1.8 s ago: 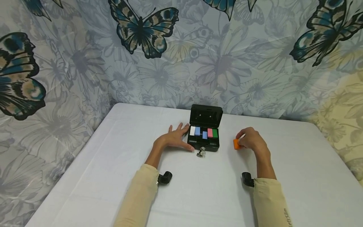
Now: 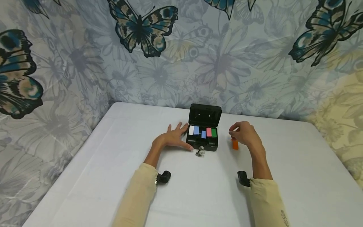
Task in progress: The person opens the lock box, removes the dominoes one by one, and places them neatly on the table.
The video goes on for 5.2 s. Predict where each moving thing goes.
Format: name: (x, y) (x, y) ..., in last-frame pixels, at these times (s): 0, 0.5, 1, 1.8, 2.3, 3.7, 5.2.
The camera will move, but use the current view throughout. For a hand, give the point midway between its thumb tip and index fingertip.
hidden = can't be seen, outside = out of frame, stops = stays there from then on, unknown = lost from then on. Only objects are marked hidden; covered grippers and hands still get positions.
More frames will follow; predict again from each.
light blue domino: (196, 131) (196, 131) (196, 131) (196, 131) (197, 131) (196, 130) (208, 124)
right hand: (236, 133) (227, 130) (218, 128) (206, 127) (204, 129) (201, 131) (214, 124)

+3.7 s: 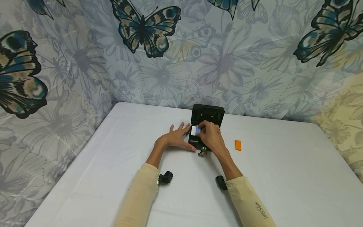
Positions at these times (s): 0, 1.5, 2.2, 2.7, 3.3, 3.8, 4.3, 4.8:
light blue domino: (198, 131) (210, 125) (220, 124) (225, 124) (231, 123) (236, 124) (243, 128) (245, 139)
right hand: (203, 131) (217, 124) (227, 123) (231, 122) (237, 121) (244, 121) (250, 126) (252, 137)

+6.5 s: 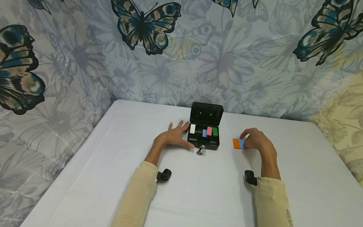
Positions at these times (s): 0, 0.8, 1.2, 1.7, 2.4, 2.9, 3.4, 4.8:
right hand: (250, 144) (251, 143) (251, 138) (243, 135) (235, 130) (228, 126) (214, 126) (199, 127)

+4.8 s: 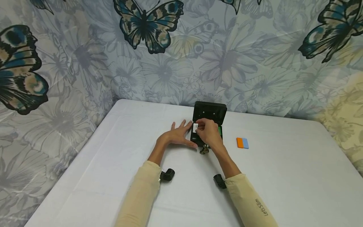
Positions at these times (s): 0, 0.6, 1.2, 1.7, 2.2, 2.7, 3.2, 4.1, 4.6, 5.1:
white domino: (195, 128) (195, 127) (195, 127) (194, 127) (195, 126) (203, 123) (209, 121) (219, 120) (223, 119) (224, 118)
right hand: (202, 126) (202, 126) (202, 126) (200, 128) (200, 126) (209, 118) (215, 117) (226, 115) (230, 113) (231, 114)

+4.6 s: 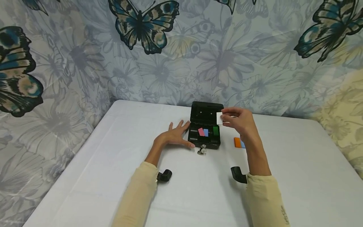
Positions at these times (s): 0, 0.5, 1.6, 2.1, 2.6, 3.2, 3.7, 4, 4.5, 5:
white domino: (220, 119) (220, 118) (222, 117) (223, 117) (227, 117) (235, 118) (242, 120) (247, 122) (251, 136) (250, 140)
right hand: (227, 113) (228, 114) (230, 113) (230, 114) (235, 114) (242, 114) (250, 116) (254, 119) (258, 133) (256, 137)

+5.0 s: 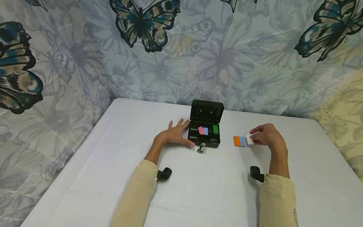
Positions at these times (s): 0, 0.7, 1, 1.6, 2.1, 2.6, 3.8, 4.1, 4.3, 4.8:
right hand: (256, 136) (256, 139) (255, 140) (256, 141) (257, 141) (255, 141) (254, 134) (250, 129) (246, 127) (234, 124)

